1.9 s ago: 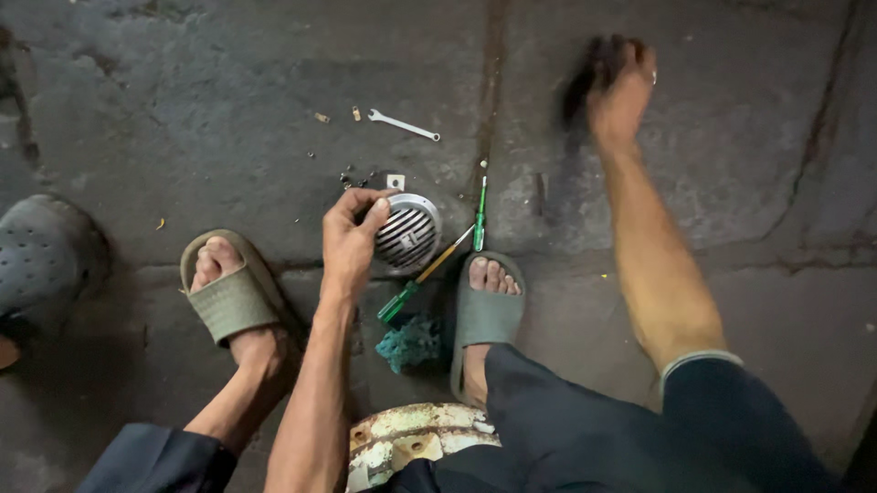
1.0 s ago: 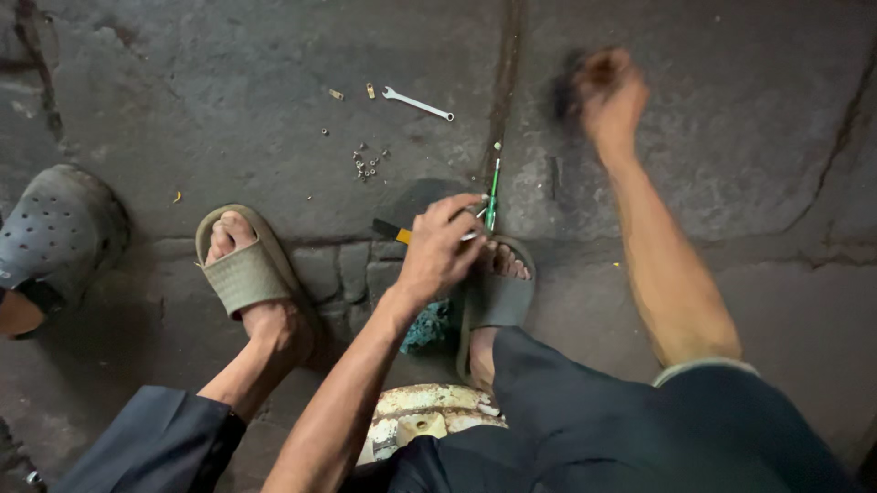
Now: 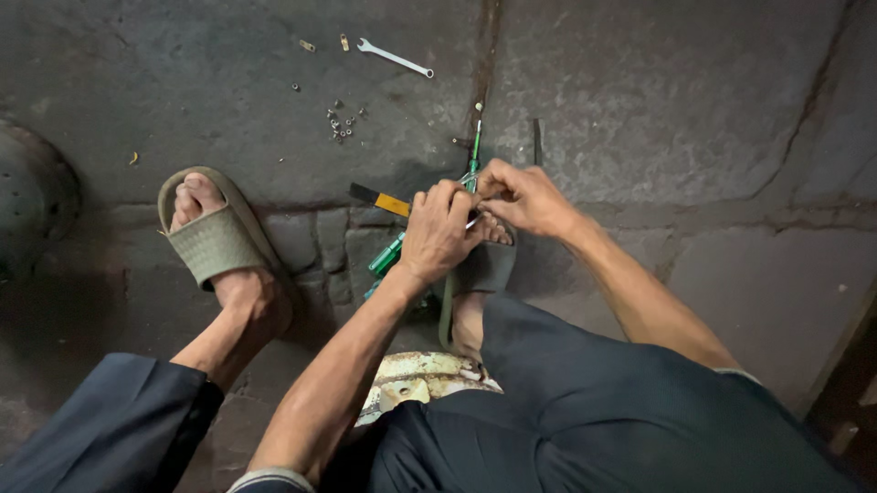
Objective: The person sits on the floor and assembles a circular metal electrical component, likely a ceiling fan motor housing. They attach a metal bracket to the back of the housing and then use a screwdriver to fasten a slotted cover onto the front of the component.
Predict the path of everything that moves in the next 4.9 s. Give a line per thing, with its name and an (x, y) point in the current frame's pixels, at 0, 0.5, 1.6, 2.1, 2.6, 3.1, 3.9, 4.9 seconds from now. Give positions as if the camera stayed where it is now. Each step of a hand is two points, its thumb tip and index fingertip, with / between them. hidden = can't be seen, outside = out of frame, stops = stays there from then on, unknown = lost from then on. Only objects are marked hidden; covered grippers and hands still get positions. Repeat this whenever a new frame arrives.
round metal housing with slotted cover: (458, 208) (457, 206) (453, 197) (455, 200) (456, 200) (461, 197) (420, 203) (424, 202)
small green tester screwdriver: (474, 156) (474, 156) (474, 156) (474, 156) (474, 156) (474, 156) (457, 160) (264, 276)
left hand: (484, 222)/(472, 201) (485, 220)/(470, 200) (475, 211)/(464, 190) (479, 215)/(470, 198) (480, 213)/(473, 197) (483, 211)/(476, 194) (421, 171)/(407, 163) (434, 171)/(409, 167)
right hand: (485, 203)/(484, 188) (487, 207)/(486, 196) (494, 202)/(495, 167) (501, 195)/(501, 161) (507, 185)/(505, 159) (490, 173)/(494, 171) (463, 169)/(478, 159) (461, 192)/(438, 180)

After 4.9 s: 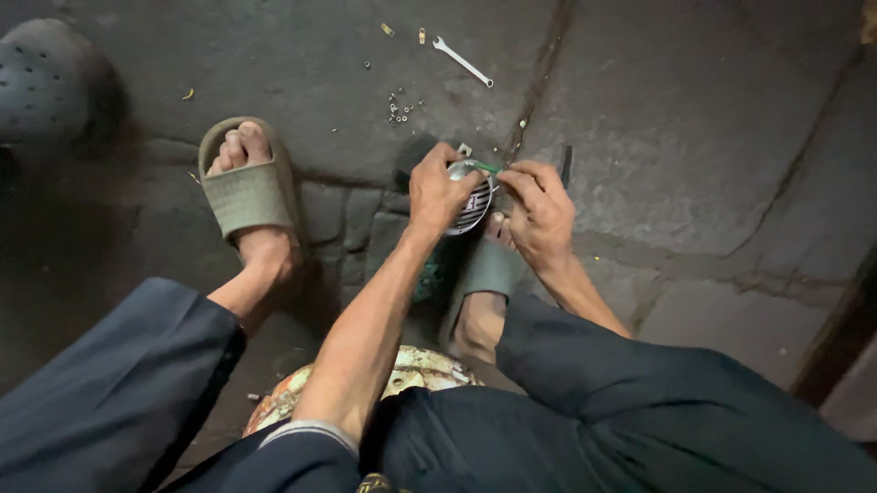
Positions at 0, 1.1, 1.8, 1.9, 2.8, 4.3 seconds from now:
right hand: (519, 191)/(506, 174) (511, 177)/(515, 158) (517, 178)/(522, 168) (511, 177)/(522, 171) (509, 180)/(514, 163) (509, 179)/(511, 162)

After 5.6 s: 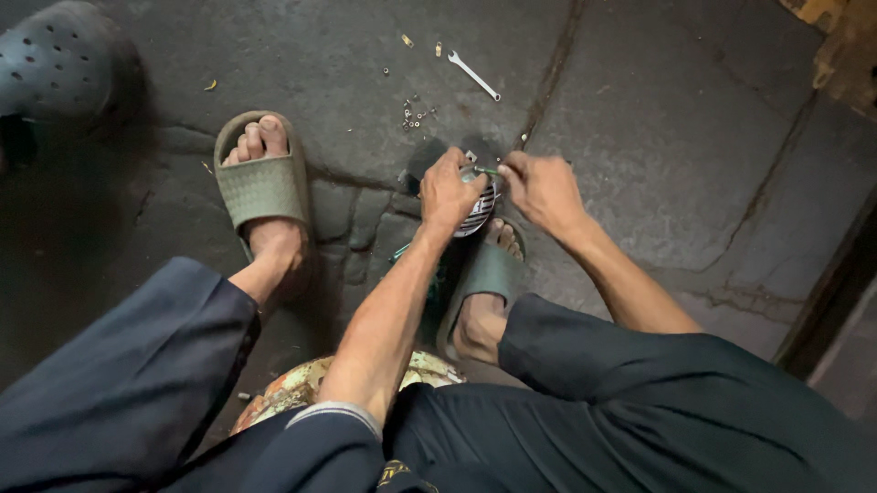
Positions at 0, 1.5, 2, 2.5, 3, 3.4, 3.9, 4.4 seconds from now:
right hand: (504, 171)/(508, 170) (492, 164)/(513, 122) (500, 160)/(522, 120) (499, 163)/(514, 124) (499, 161)/(506, 162) (498, 164)/(512, 150) (495, 178)/(510, 159) (490, 168)/(510, 163)

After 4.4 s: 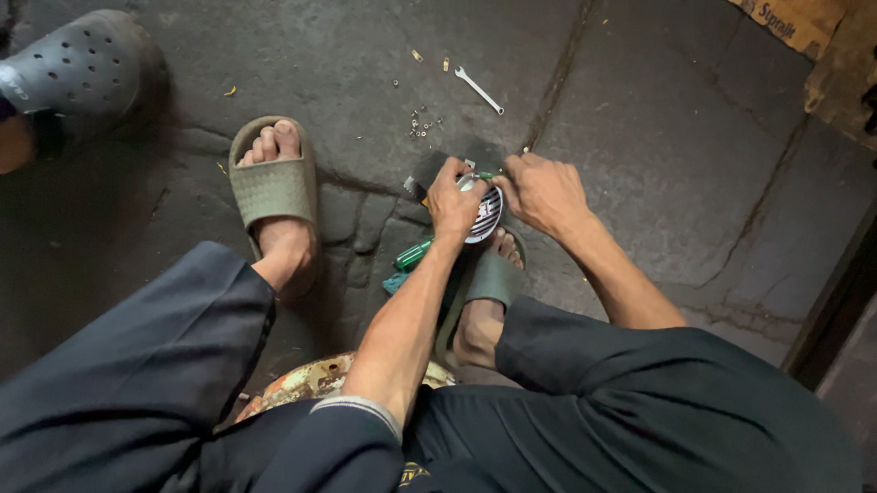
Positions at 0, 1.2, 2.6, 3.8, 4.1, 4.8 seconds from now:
round metal housing with slotted cover: (477, 208) (474, 211) (488, 182) (470, 166) (466, 171) (459, 181)
small green tester screwdriver: (493, 175) (488, 178) (493, 188) (490, 130) (496, 142) (500, 184)
left hand: (485, 179)/(466, 173) (482, 180)/(464, 173) (445, 121)/(451, 116) (437, 156)/(437, 154) (439, 152)/(439, 149) (416, 118)/(416, 109)
right hand: (496, 181)/(514, 176) (493, 183)/(505, 178) (488, 194)/(496, 188) (468, 150)/(486, 127) (477, 153)/(496, 138) (486, 185)/(482, 199)

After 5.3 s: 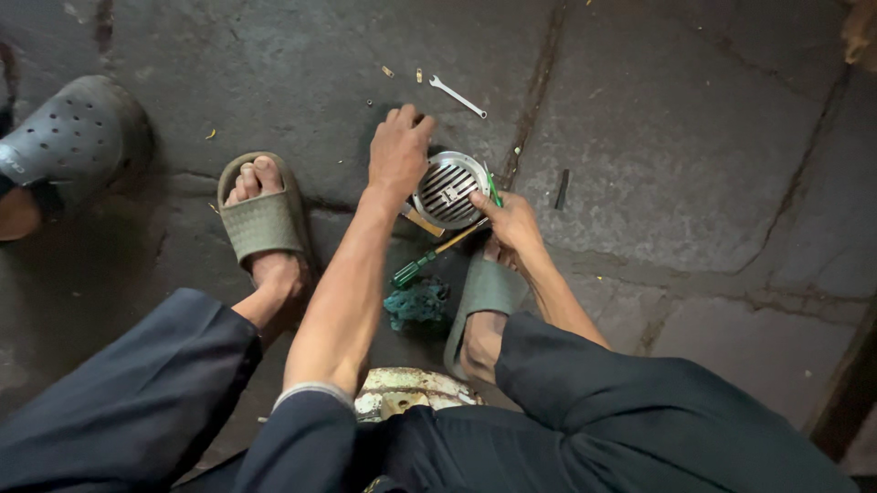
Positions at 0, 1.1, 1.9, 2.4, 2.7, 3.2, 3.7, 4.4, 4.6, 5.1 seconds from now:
round metal housing with slotted cover: (451, 190) (461, 186) (465, 185) (463, 184) (462, 184) (462, 183) (464, 187) (468, 180) (469, 188) (474, 192)
small green tester screwdriver: (493, 189) (503, 184) (509, 181) (508, 179) (507, 180) (506, 178) (507, 184) (511, 175) (516, 191) (559, 279)
left hand: (424, 140)/(430, 129) (422, 137)/(423, 126) (442, 149)/(435, 152) (441, 148)/(431, 151) (444, 149)/(432, 147) (443, 149)/(438, 143) (447, 154)/(442, 148) (453, 151)/(448, 145) (451, 152)/(447, 148) (457, 147)/(450, 145)
right hand: (477, 191)/(477, 204) (486, 188)/(484, 200) (492, 186)/(490, 201) (491, 184)/(486, 196) (488, 186)/(487, 202) (488, 185)/(486, 198) (489, 189)/(488, 203) (496, 182)/(499, 201) (497, 191)/(504, 207) (544, 285)/(522, 290)

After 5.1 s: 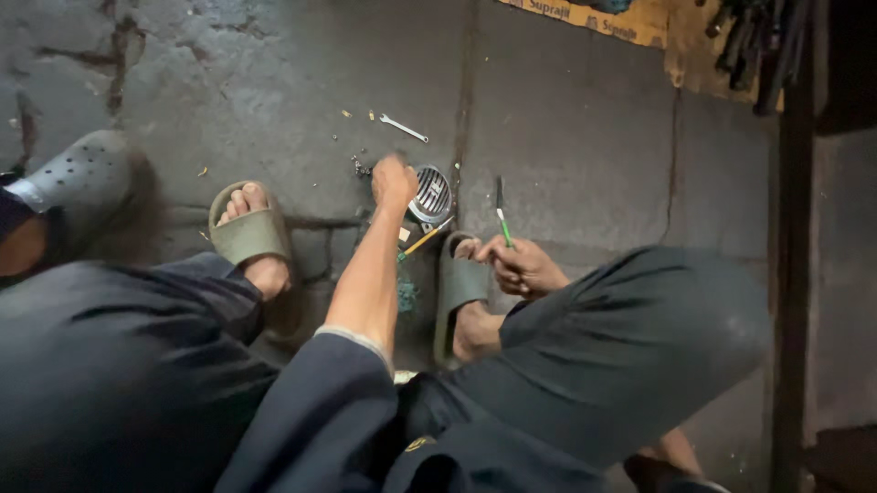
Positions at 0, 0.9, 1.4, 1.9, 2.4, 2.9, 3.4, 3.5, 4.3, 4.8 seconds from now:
round metal housing with slotted cover: (429, 196) (431, 180) stops
small green tester screwdriver: (506, 233) (454, 185) (457, 184) (447, 175) (441, 166) (435, 161) stops
left hand: (410, 167)/(403, 168) (409, 166)/(405, 168) (364, 164)/(360, 155) (354, 161)/(340, 143) (399, 165)/(401, 158) (406, 171)/(411, 168) (407, 171)/(407, 165) (408, 172)/(409, 166) (408, 174)/(410, 174) (409, 176)/(414, 177)
right hand: (495, 238)/(479, 250) (454, 194)/(448, 188) (459, 193)/(454, 185) (446, 184)/(453, 161) (439, 171)/(443, 159) (438, 167)/(440, 155) (444, 168)/(439, 158) stops

